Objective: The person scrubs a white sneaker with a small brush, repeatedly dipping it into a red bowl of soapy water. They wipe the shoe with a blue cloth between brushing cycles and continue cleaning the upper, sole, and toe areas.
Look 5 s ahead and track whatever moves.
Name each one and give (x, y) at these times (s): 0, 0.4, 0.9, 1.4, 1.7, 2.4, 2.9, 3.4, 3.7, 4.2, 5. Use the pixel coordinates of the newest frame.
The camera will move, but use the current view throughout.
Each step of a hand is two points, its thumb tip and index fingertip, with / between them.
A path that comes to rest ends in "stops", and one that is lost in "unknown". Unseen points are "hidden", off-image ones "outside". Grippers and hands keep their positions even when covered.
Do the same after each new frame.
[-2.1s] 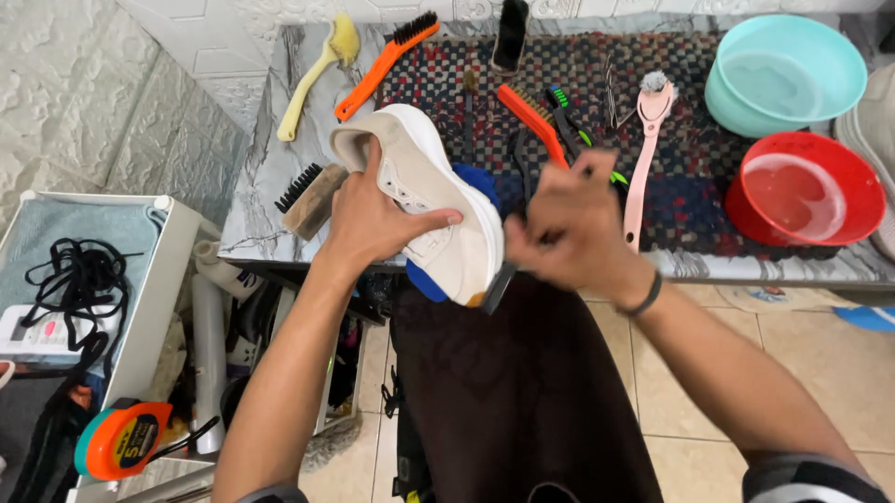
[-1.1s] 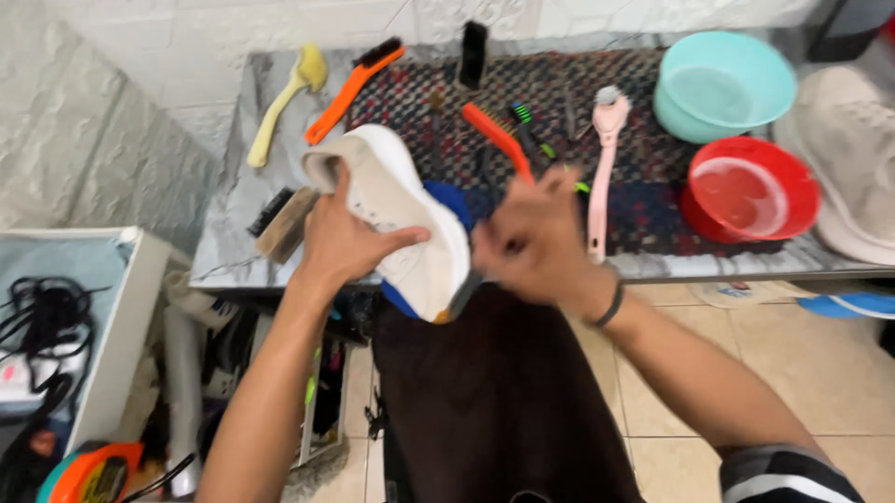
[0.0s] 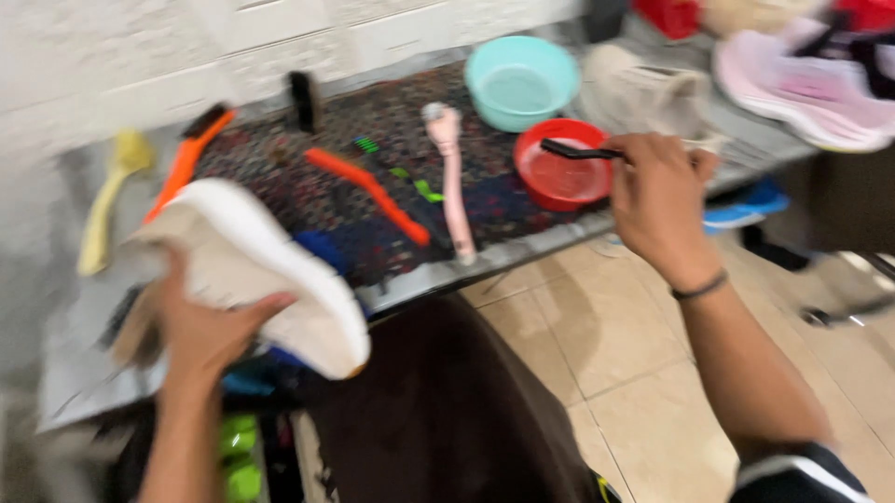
white and beige sneaker: (263, 275) (289, 275) (285, 277) (291, 274) (288, 277) (282, 277) (273, 282) (281, 281) (279, 285) (279, 283) (267, 282)
small thin black brush: (598, 152) (431, 255) (368, 255) (369, 259) (370, 253) (387, 234) (362, 269) (366, 225) (365, 224) (393, 215) (604, 165)
left hand: (288, 293)/(197, 233) (308, 278)/(207, 227) (311, 280)/(220, 213) (315, 277)/(214, 219) (316, 290)/(223, 220) (322, 285)/(211, 217) (304, 297)/(213, 221) (308, 298)/(208, 222) (309, 298)/(207, 221) (308, 297)/(208, 221) (243, 264)/(243, 226)
right hand: (623, 170)/(605, 147) (412, 238)/(442, 240) (346, 237)/(381, 251) (351, 238)/(378, 252) (341, 231)/(377, 237) (366, 209)/(399, 218) (335, 243)/(376, 257) (344, 201)/(377, 212) (340, 202)/(374, 215) (377, 188)/(409, 199) (634, 172)/(613, 166)

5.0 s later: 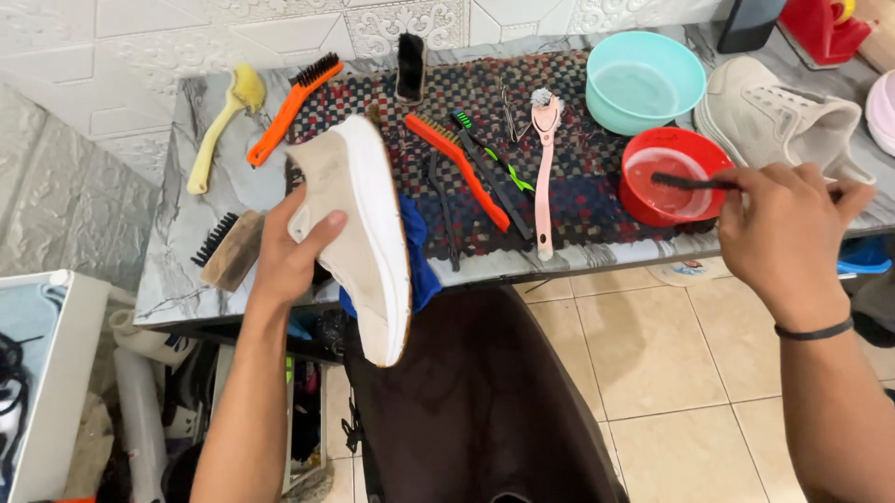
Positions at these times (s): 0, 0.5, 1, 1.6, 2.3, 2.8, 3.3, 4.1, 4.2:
white and beige sneaker: (357, 235) (401, 242) (401, 244) (393, 244) (394, 248) (389, 254) (325, 366) (339, 378) (341, 376)
small thin black brush: (713, 184) (513, 239) (459, 166) (460, 162) (437, 168) (523, 131) (432, 222) stops
long black scrubbing brush: (496, 189) (496, 189) (496, 189) (496, 189) (496, 189) (496, 189) (496, 189) (489, 171) (541, 140)
left hand: (341, 213)/(344, 177) (386, 224)/(400, 209) (393, 209)/(400, 192) (375, 203)/(386, 197) (377, 209)/(387, 199) (370, 236)/(379, 230) (296, 353)/(297, 325) (298, 376)/(296, 343) (297, 380)/(290, 350)
right hand: (747, 198)/(722, 187) (495, 198)/(534, 218) (453, 137)/(483, 154) (458, 140)/(481, 157) (426, 142)/(448, 158) (499, 120)/(513, 132) (432, 211)/(427, 193) (505, 158)/(503, 154) (564, 146)/(553, 130)

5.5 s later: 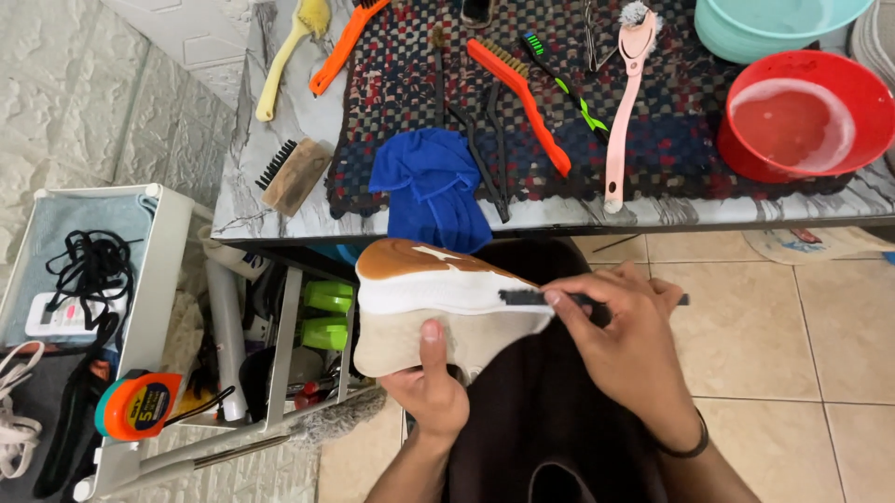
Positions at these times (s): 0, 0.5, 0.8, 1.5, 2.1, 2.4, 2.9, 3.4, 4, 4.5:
white and beige sneaker: (441, 310) (428, 308) (425, 307) (437, 306) (440, 310) (451, 313) (451, 324) (429, 320) (435, 314) (457, 341)
long black scrubbing brush: (580, 299) (501, 293) (472, 298) (441, 293) (435, 299) (524, 268) (539, 290) (451, 322) (440, 311) (404, 268)
left hand: (431, 326)/(396, 295) (423, 322)/(376, 279) (420, 326)/(380, 288) (439, 299)/(389, 279) (432, 303)/(391, 286) (393, 301)/(370, 277) (390, 319)/(387, 283) (419, 339)/(376, 302) (415, 308)/(401, 277) (426, 259)/(444, 250)
right hand: (546, 298)/(538, 296) (486, 298)/(480, 298) (471, 297)/(466, 292) (465, 289)/(456, 284) (464, 293)/(459, 290) (547, 252)/(542, 251) (554, 288)/(552, 286) (478, 310)/(470, 308) (475, 290)/(474, 295) (492, 205)/(556, 224)

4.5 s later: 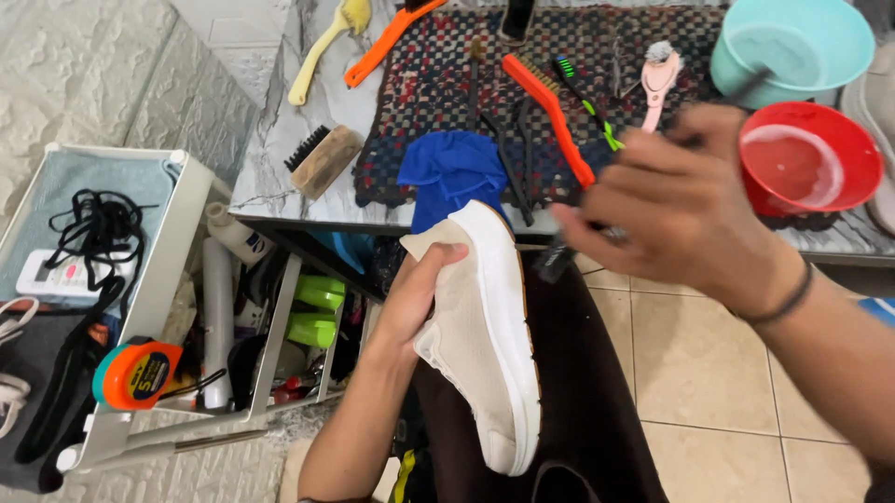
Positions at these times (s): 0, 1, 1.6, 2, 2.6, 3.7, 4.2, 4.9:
white and beige sneaker: (482, 333) (496, 340) (463, 295) (456, 270) (411, 246) (412, 256) (412, 261) (400, 249)
long black scrubbing brush: (643, 179) (570, 155) (707, 160) (842, 163) (815, 222) (566, 215) (625, 195) (868, 175)
left hand: (461, 250)/(478, 245) (482, 247)/(496, 249) (422, 235)/(432, 211) (415, 238)/(409, 207) (373, 264)/(326, 233) (396, 277)/(323, 263) (392, 280)/(318, 269) (356, 265)/(306, 234)
right hand: (548, 200)/(607, 223) (510, 174)/(533, 207) (685, 133)/(682, 154) (831, 185)/(832, 167) (802, 217)/(793, 204) (539, 217)/(525, 216) (574, 184)/(574, 189) (858, 195)/(864, 170)

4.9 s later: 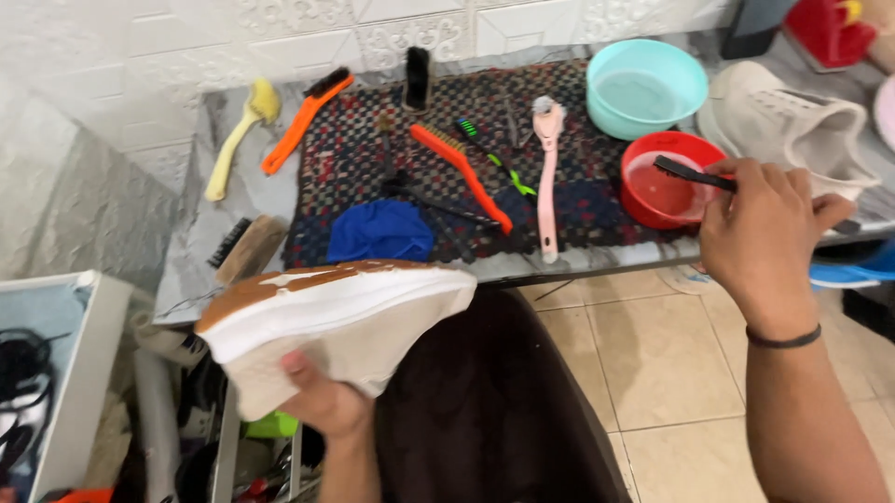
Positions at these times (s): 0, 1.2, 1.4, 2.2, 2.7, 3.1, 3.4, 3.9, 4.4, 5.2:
white and beige sneaker: (336, 328) (405, 333) (408, 336) (429, 346) (439, 356) (443, 363) (444, 361) (440, 355) (432, 349) (424, 341)
long black scrubbing brush: (727, 184) (733, 198) (728, 198) (647, 226) (582, 266) (548, 263) (550, 259) (549, 264) (564, 274) (726, 177)
left hand: (290, 356)/(237, 333) (346, 319)/(385, 307) (351, 317)/(394, 313) (393, 313)/(423, 367) (398, 317)/(429, 380) (407, 319)/(443, 368) (399, 317)/(443, 341) (384, 315)/(437, 365) (381, 322)/(432, 365) (334, 332)/(393, 288)
right hand: (725, 202)/(724, 181) (740, 209)/(723, 193) (736, 210)/(724, 195) (647, 232)/(627, 223) (554, 266)/(566, 266) (491, 295)/(509, 287) (493, 278)/(514, 277) (492, 285)/(509, 281) (521, 268)/(533, 275) (718, 183)/(727, 166)

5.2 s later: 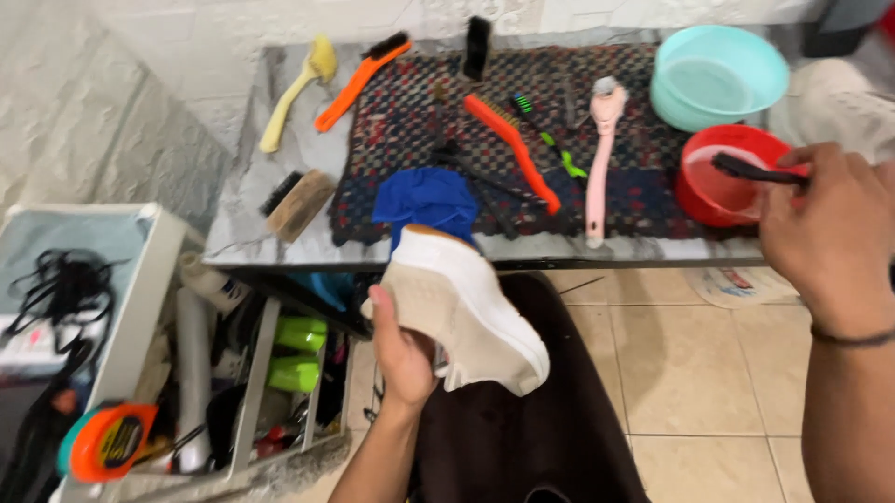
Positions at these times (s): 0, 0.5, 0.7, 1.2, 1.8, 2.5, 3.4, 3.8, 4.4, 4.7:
white and beige sneaker: (459, 310) (459, 307) (465, 316) (458, 379) (445, 346) (446, 314) (523, 351) (516, 347) (517, 346) (505, 321)
long black scrubbing brush: (790, 177) (797, 186) (699, 266) (638, 364) (564, 346) (812, 197) (655, 238) (612, 314) (599, 291) (602, 294)
left hand: (374, 290)/(432, 255) (378, 289)/(442, 269) (424, 315)/(468, 327) (465, 418)/(480, 352) (537, 414)/(489, 324) (492, 366)/(469, 306) (540, 399)/(528, 388) (544, 394)/(536, 377) (540, 401)/(540, 373) (531, 358)/(519, 347)
right hand: (780, 184)/(792, 167) (809, 202)/(793, 174) (707, 280)/(681, 260) (617, 355)/(615, 356) (542, 337)/(539, 338) (797, 207)/(810, 184) (602, 242)/(638, 263) (563, 304)/(618, 324) (558, 280)/(598, 305) (572, 267)/(619, 309)

